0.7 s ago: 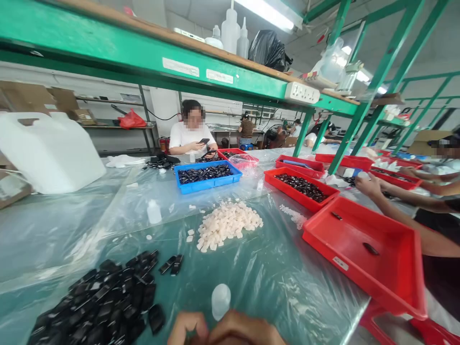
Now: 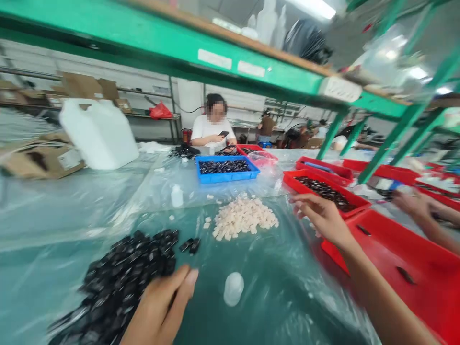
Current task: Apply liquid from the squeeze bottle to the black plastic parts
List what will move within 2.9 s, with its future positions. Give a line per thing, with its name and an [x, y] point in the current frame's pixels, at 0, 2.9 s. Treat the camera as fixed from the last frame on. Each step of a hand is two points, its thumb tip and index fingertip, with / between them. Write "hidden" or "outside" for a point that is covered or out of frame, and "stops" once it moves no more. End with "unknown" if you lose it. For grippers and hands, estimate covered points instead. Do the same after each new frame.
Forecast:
small translucent squeeze bottle: [234, 288] [251, 261]
right hand: [294, 202]/[291, 202] [246, 261]/[239, 242]

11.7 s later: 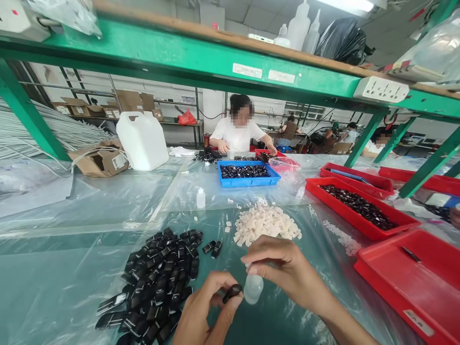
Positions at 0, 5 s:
right hand: [249, 272]/[243, 269] [249, 282]/[248, 288]

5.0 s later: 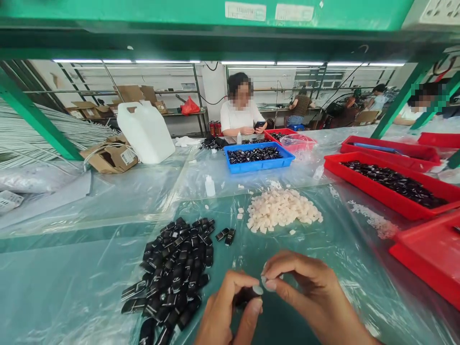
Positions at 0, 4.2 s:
right hand: [265, 278]/[265, 286] [327, 201]/[326, 199]

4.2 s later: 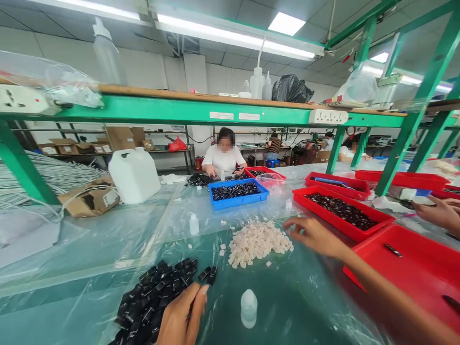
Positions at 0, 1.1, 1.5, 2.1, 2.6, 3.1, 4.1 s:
small translucent squeeze bottle: [249, 309] [248, 310] [249, 304] [247, 293] [249, 293] [257, 297] [256, 279]
black plastic part: hidden [206, 292] [208, 297] [219, 299] [218, 296] [224, 301] [215, 299]
right hand: [285, 232]/[285, 230] [257, 324]/[245, 300] [252, 314]/[246, 297] [248, 301]/[240, 289] [252, 301]/[243, 281] [261, 305]/[247, 282] [255, 285]/[249, 269]

